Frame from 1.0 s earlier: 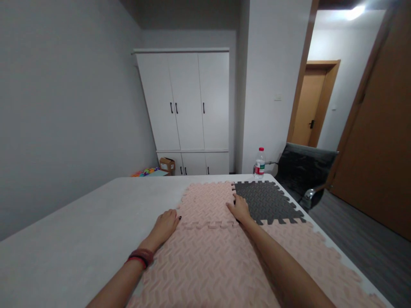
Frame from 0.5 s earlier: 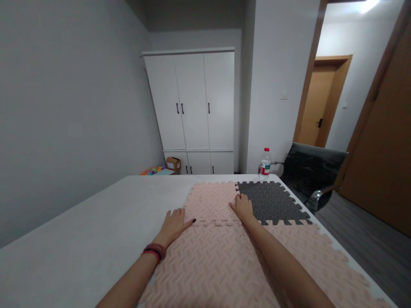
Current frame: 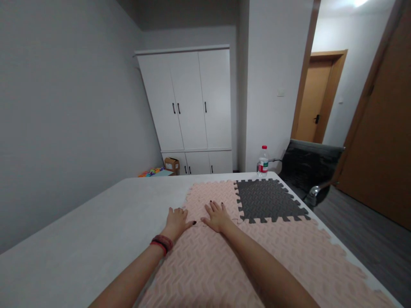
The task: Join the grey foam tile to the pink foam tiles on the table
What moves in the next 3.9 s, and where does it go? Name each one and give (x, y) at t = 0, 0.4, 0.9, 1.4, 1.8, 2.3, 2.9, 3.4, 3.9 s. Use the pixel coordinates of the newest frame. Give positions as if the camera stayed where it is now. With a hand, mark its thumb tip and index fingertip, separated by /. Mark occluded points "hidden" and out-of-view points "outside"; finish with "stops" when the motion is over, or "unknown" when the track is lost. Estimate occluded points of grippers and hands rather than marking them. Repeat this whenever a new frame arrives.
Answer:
left hand: (194, 222)/(187, 215) (198, 228)/(194, 224) (202, 230)/(198, 224) (212, 203)/(210, 196) (241, 197)/(240, 190) (242, 188)/(240, 183) (244, 204)/(243, 195) (238, 211)/(235, 198) (204, 213)/(203, 202)
right hand: (201, 219)/(205, 206) (202, 221)/(206, 209) (233, 216)/(235, 205) (290, 212)/(290, 202) (288, 209)/(288, 200) (287, 208)/(287, 199) (288, 210)/(288, 201) stops

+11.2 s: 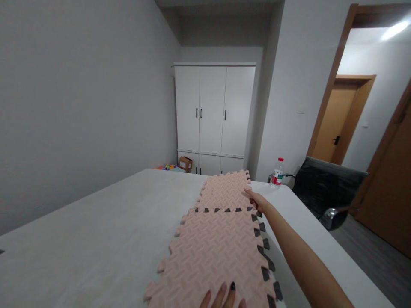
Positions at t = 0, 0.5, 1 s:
pink foam tile: (224, 192) (154, 202) (229, 262)
right hand: (244, 189)/(243, 194) (215, 208)/(206, 202) (287, 262)/(274, 255)

